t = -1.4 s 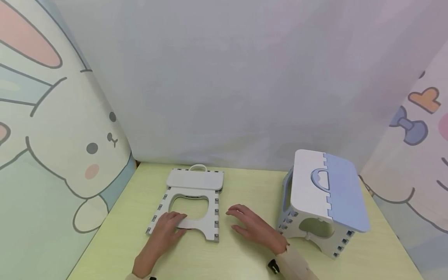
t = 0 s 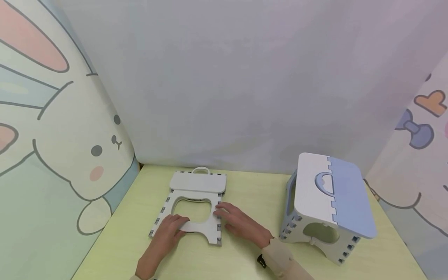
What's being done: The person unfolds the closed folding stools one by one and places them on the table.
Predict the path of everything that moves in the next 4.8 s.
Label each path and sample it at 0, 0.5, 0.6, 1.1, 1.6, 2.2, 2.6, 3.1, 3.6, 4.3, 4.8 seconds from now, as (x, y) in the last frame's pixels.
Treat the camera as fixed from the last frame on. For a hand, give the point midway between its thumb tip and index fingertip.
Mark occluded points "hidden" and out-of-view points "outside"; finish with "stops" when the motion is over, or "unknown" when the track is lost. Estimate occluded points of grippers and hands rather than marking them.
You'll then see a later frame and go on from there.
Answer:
white and gray folding stool: (193, 201) (193, 201) (193, 201) (193, 201) (193, 201) (194, 201) (195, 202) (197, 203) (199, 205) stops
right hand: (220, 223) (218, 221) (217, 221) (215, 221) (214, 221) (215, 223) (214, 227) (214, 233) (214, 235) (210, 241) (209, 245)

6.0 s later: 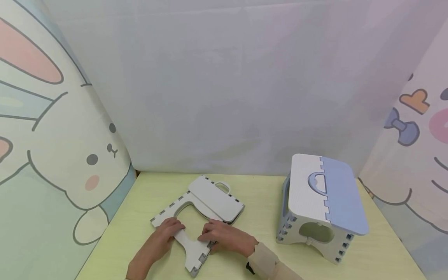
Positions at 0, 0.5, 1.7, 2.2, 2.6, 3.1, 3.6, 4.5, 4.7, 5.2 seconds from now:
left hand: (178, 237) (179, 236) (197, 234) (205, 233) (209, 231) (212, 230) (214, 231) (216, 234) stops
right hand: (203, 252) (204, 252) (210, 219) (215, 207) (218, 199) (221, 194) (224, 191) (225, 187) stops

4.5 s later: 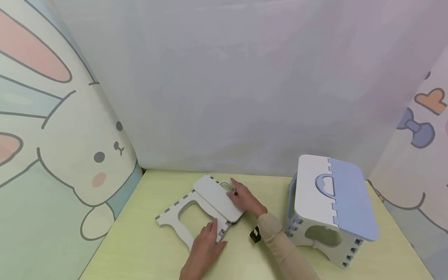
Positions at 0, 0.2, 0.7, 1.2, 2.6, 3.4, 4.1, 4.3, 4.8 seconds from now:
white and gray folding stool: (205, 212) (205, 211) (205, 212) (205, 211) (207, 211) (208, 210) (210, 207) stops
left hand: (220, 234) (219, 235) (218, 237) (217, 237) (209, 238) (210, 238) (210, 236) stops
right hand: (230, 187) (230, 186) (231, 187) (232, 188) (237, 194) (238, 190) (239, 184) (238, 183) (239, 179)

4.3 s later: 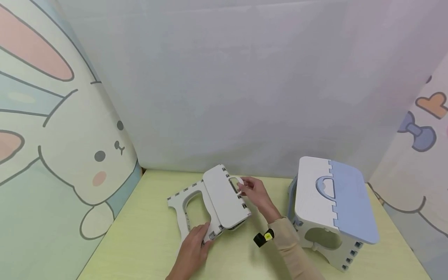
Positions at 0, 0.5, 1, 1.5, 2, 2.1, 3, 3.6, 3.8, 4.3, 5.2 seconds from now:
white and gray folding stool: (210, 207) (211, 205) (211, 203) (212, 202) (214, 201) (214, 201) (215, 199) (216, 198) stops
left hand: (210, 235) (210, 234) (211, 233) (211, 233) (213, 233) (213, 233) (215, 232) (217, 232) (218, 232) stops
right hand: (239, 183) (239, 180) (238, 177) (237, 175) (237, 173) (237, 173) (235, 171) (234, 168) (233, 168) (232, 167) (227, 167)

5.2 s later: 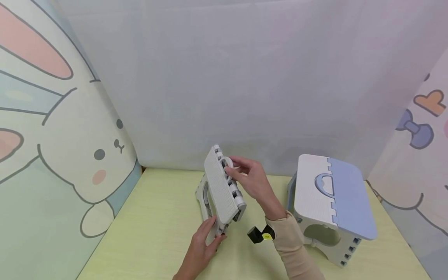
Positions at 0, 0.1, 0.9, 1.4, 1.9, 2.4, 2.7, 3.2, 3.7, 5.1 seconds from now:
left hand: (221, 230) (222, 230) (223, 229) (225, 229) (229, 231) (230, 232) stops
right hand: (227, 165) (226, 165) (222, 165) (220, 165) (217, 166) (213, 167) (212, 168) (218, 170) (224, 173) (231, 197)

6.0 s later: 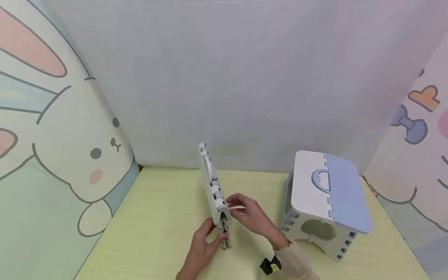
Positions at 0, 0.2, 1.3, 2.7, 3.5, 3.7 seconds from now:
right hand: (227, 209) (227, 211) (225, 222) (224, 230) stops

